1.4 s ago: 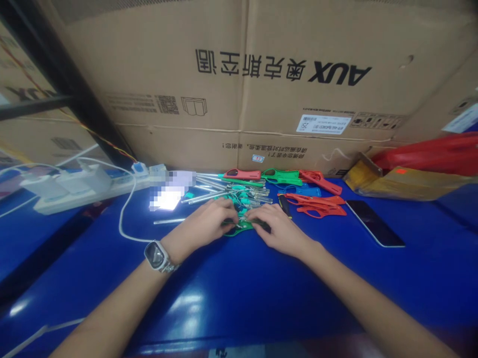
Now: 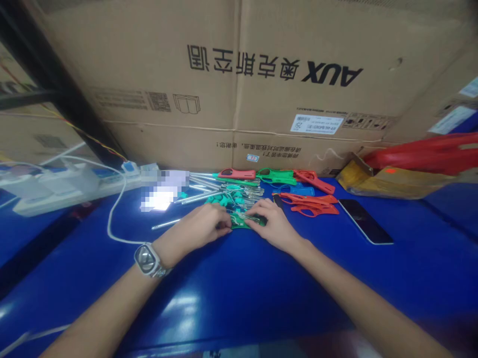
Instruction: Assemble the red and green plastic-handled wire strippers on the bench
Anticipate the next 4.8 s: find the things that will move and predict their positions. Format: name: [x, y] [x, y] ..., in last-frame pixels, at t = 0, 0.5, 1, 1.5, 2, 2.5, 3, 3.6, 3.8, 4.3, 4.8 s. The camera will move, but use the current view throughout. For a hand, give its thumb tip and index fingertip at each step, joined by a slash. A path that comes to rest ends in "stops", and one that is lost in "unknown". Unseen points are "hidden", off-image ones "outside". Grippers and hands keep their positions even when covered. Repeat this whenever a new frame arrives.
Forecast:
green handle half with inner mechanism: [243, 223] [243, 223] [241, 225] [239, 225] [242, 224] [242, 225] [244, 225] [243, 224] [244, 225] [243, 227] [226, 220]
long silver metal tube: [173, 223] [173, 223] [173, 223] [173, 223] [173, 223] [173, 223] [173, 223] [173, 223] [173, 223] [173, 223] [197, 204]
left hand: [229, 230]/[229, 232] [226, 230]/[225, 234] [226, 230]/[225, 235] [231, 230]/[234, 220] [235, 230]/[234, 219] [237, 229]/[234, 219] [235, 226]/[235, 221] [238, 233]/[235, 219] [236, 230]/[233, 222] [236, 230]/[233, 222] [199, 214]/[201, 206]
right hand: [247, 221]/[246, 219] [245, 221]/[242, 220] [245, 221]/[247, 225] [245, 226]/[246, 226] [244, 226]/[244, 226] [245, 226]/[246, 224] [244, 226]/[246, 225] [245, 227]/[245, 227] [246, 228]/[245, 227] [247, 226]/[245, 229] [242, 221]/[239, 215]

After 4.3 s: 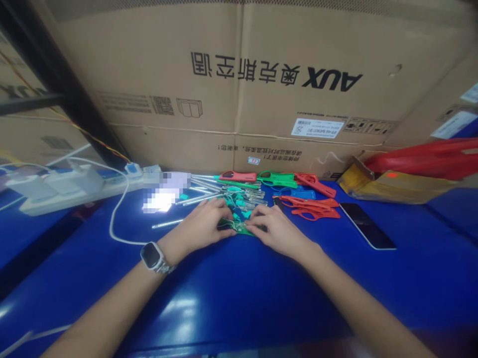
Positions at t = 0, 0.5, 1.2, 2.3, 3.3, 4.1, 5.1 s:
green handle half with inner mechanism: [242, 229] [226, 222] [256, 226] [256, 226] [256, 226] [256, 226] [231, 222]
long silver metal tube: [175, 223] [199, 206] [204, 211] [206, 212] [209, 214] stops
left hand: [236, 232]/[233, 224] [199, 216]/[202, 207] [204, 213]/[213, 214] [210, 215]/[217, 217] [211, 216]/[218, 215] [210, 218]/[218, 218] [213, 220]/[217, 220]
right hand: [247, 228]/[244, 231] [242, 223]/[239, 217] [220, 218]/[216, 216] [211, 236]/[215, 236] [226, 222]/[225, 226] [226, 220]/[222, 221] [228, 221]/[224, 218]

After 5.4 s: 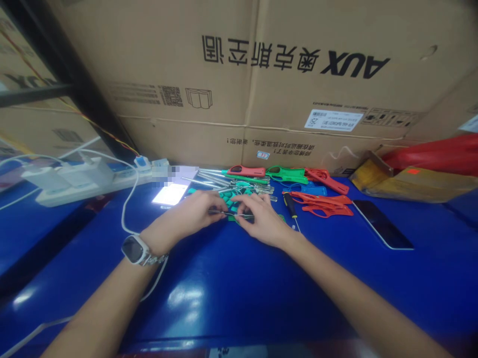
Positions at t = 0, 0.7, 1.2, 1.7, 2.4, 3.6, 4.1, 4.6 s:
left hand: [223, 215]/[227, 215] [233, 217]/[233, 214] [227, 219]/[232, 210] [230, 215]/[234, 217] [232, 219]/[232, 221] [229, 217]/[232, 220] [221, 217]/[230, 219] [222, 217]/[229, 219]
right hand: [238, 217]/[228, 203] [235, 217]/[236, 219] [239, 214]/[238, 217] [239, 216]/[237, 220] stops

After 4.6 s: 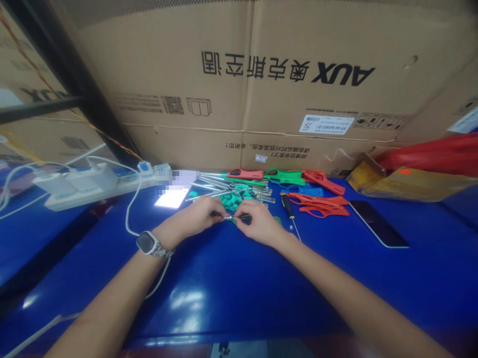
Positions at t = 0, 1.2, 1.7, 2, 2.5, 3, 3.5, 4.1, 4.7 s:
long silver metal tube: [225, 219] [193, 218] [186, 219] [185, 219] [185, 217] [185, 216] [184, 219] [183, 219] [186, 214]
left hand: [223, 218]/[229, 221] [245, 217]/[249, 221] [240, 217]/[241, 223] [239, 218]/[240, 224] [237, 213]/[241, 218] [236, 216]/[238, 222] [235, 213]/[237, 219] [228, 220]/[235, 224] [230, 222]/[238, 224]
right hand: [237, 219]/[236, 223] [253, 218]/[251, 215] [250, 216]/[248, 220] [247, 216]/[248, 221] [250, 214]/[247, 218] stops

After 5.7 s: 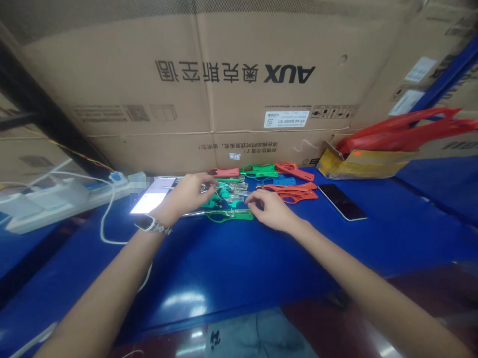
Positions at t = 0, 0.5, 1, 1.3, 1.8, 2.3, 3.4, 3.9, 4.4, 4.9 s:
green plastic handle shell: hidden hidden hidden [266, 171] [257, 172] [251, 181] [226, 181] [232, 186] stops
green plastic handle cover: hidden hidden hidden hidden hidden [258, 171] [258, 171] [251, 171] [230, 174] [220, 187]
left hand: [215, 190]/[219, 189] [205, 191]/[212, 192] [244, 185]/[247, 186] [248, 173]/[252, 174] [247, 178]/[250, 176] [241, 174]/[241, 175] [208, 175]/[207, 174] [228, 166]/[229, 168] [215, 171]/[218, 173] [207, 182]/[208, 184]
right hand: [251, 206]/[245, 206] [233, 195]/[229, 197] [267, 190]/[264, 193] [279, 190]/[274, 190] [262, 177]/[260, 175] [252, 186]/[249, 176] [239, 183]/[235, 183] [255, 173]/[251, 173] [234, 177]/[233, 177] [235, 188]/[238, 191]

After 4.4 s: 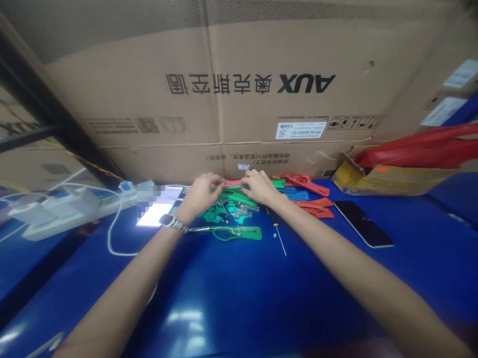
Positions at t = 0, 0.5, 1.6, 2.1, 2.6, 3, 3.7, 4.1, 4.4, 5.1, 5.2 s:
green handle half with inner mechanism: [239, 233] [239, 233] [232, 235] [237, 233] [235, 236] [233, 239] [232, 229] [232, 229] [233, 229] [227, 214] [226, 215]
long silver metal tube: [193, 230] [193, 230] hidden hidden hidden hidden hidden hidden hidden [194, 168] [196, 165]
green plastic handle cover: [239, 186] [228, 204] [231, 231] [236, 230] [234, 233] [232, 236] [231, 225] [231, 225] [232, 226] [229, 211] [228, 212]
left hand: [223, 184]/[226, 186] [214, 199]/[215, 200] [213, 220]/[213, 222] [218, 229]/[220, 227] [220, 235]/[220, 233] [220, 239]/[219, 237] [220, 231]/[224, 227] [230, 230]/[234, 227] [231, 231]/[231, 229] [219, 190]/[221, 199] [219, 187]/[223, 199]
right hand: [242, 189]/[242, 189] [244, 206]/[247, 208] [232, 241]/[233, 229] [233, 240]/[232, 228] [234, 244]/[235, 233] [233, 248]/[235, 236] [236, 234]/[236, 233] [235, 234]/[227, 231] [235, 234]/[231, 229] [230, 225]/[230, 224] [226, 226]/[228, 225]

